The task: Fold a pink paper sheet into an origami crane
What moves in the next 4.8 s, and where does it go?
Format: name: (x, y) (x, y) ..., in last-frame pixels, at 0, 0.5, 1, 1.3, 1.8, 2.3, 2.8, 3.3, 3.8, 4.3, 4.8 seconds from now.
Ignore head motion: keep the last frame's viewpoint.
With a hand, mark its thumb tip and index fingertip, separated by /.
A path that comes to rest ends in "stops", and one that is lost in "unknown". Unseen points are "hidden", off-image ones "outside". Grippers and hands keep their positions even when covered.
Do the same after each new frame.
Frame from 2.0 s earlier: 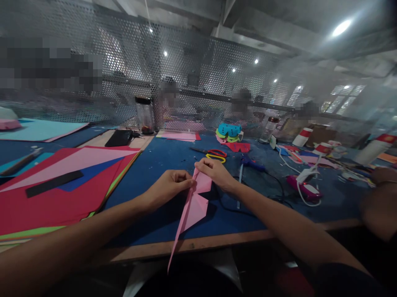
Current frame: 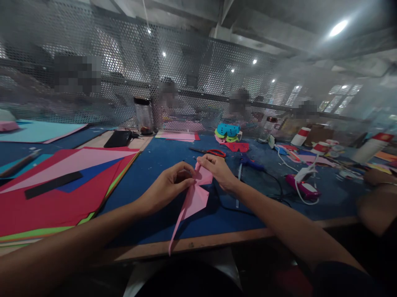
folded pink paper: (196, 190) (197, 190) (198, 186) (198, 188) (199, 188) (184, 157) (184, 157) (184, 157) (185, 157) (186, 154) (188, 153)
left hand: (196, 180)/(195, 177) (196, 181)/(198, 181) (196, 188)/(200, 177) (197, 188)/(201, 182) (196, 193)/(201, 180) (183, 166)/(182, 149) (185, 168)/(183, 151) (186, 171)/(184, 151) (187, 174)/(185, 151) stops
right hand: (197, 157)/(198, 168) (197, 158)/(198, 168) (199, 155)/(201, 164) (197, 157)/(200, 166) (197, 157)/(199, 166) (201, 161)/(197, 156) (190, 179)/(185, 175) (190, 181)/(186, 177) (190, 178)/(187, 176) (188, 179)/(187, 176) (188, 177)/(191, 175)

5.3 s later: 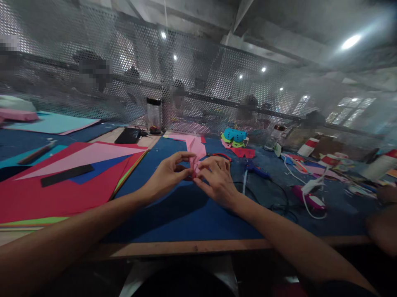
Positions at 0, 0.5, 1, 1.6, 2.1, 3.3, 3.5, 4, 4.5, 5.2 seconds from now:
left hand: (195, 171)/(196, 156) (194, 165)/(190, 152) (193, 165)/(190, 151) (193, 167)/(192, 151) (193, 165)/(191, 150) (193, 165)/(191, 151) (193, 165)/(191, 151) (192, 165)/(189, 150) (194, 167)/(191, 152) (190, 161)/(184, 158)
right hand: (195, 179)/(198, 177) (202, 169)/(207, 166) (190, 177)/(192, 181) (192, 177)/(193, 185) (189, 180)/(191, 182) (191, 177)/(191, 182) (191, 177)/(191, 182) (193, 174)/(189, 181) (190, 178)/(191, 184) (189, 181)/(192, 190)

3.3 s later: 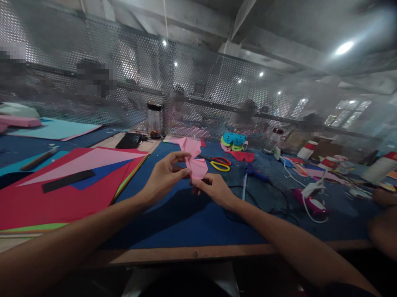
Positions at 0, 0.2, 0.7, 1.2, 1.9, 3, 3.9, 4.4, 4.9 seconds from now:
left hand: (193, 170)/(190, 156) (193, 170)/(190, 155) (192, 169)/(189, 155) (194, 171)/(191, 156) (190, 165)/(184, 162) (192, 166)/(186, 166) stops
right hand: (191, 182)/(191, 187) (191, 182)/(192, 187) (193, 178)/(189, 186) (190, 183)/(191, 188) (189, 186)/(192, 194) (191, 182)/(195, 192) (190, 184)/(196, 195) (190, 184)/(195, 197) (190, 185)/(191, 193)

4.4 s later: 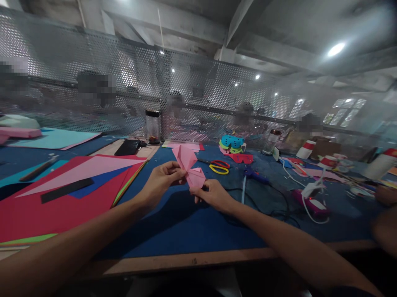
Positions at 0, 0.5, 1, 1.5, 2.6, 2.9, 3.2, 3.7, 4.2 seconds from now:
folded pink paper: (190, 167) (190, 167) (189, 167) (190, 167) (189, 170) (195, 183) (197, 194) (198, 197) (197, 194)
left hand: (189, 171)/(185, 171) (189, 171)/(183, 171) (189, 171)/(183, 171) (190, 172)/(184, 172) (190, 173)/(185, 172) (195, 185)/(193, 180) (197, 195)/(200, 190) (197, 199)/(203, 194) (197, 193)/(198, 190)
right hand: (189, 189)/(194, 201) (189, 189)/(190, 198) (191, 183)/(188, 198) (189, 190)/(192, 202) (201, 174)/(196, 190) (209, 163)/(202, 166) (202, 170)/(201, 172) (203, 171)/(204, 176) (204, 169)/(205, 175)

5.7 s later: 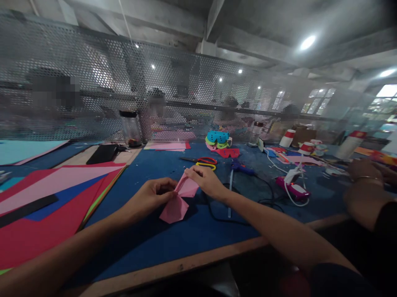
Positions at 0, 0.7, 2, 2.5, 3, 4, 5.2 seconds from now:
folded pink paper: (180, 196) (180, 197) (179, 196) (179, 198) (179, 199) (178, 199) (188, 173)
left hand: (180, 195)/(181, 192) (180, 195)/(181, 193) (182, 190)/(178, 194) (181, 192)/(177, 195) (183, 194)/(177, 198) (181, 192)/(176, 197) (171, 178)/(172, 185)
right hand: (185, 170)/(189, 180) (184, 173)/(188, 181) (186, 169)/(189, 182) (182, 175)/(187, 183) (181, 181)/(186, 185) (184, 175)/(187, 185) (203, 153)/(206, 166)

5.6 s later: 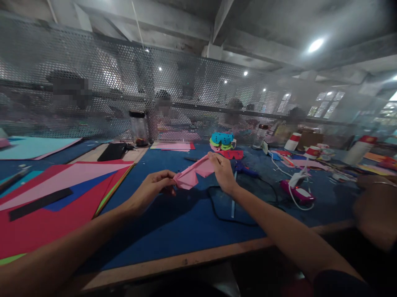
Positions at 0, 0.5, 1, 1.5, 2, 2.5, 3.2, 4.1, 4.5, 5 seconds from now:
folded pink paper: (195, 171) (193, 170) (190, 168) (195, 175) (194, 189) (185, 179) (183, 181) (182, 179) (185, 178) (183, 176)
left hand: (179, 181)/(178, 182) (182, 179)/(178, 176) (178, 176)/(175, 172) (174, 182)/(182, 180) (182, 195)/(192, 193) (176, 181)/(183, 182) (177, 179)/(185, 179) (172, 173)/(176, 172) (168, 177)/(174, 172) (169, 175)/(171, 171)
right hand: (210, 153)/(212, 165) (209, 153)/(209, 165) (204, 160)/(203, 150) (207, 156)/(201, 156) (198, 164)/(191, 165) (197, 163)/(195, 161) (193, 166)/(191, 169) (202, 159)/(202, 163) (204, 158)/(205, 161) (206, 156)/(206, 159)

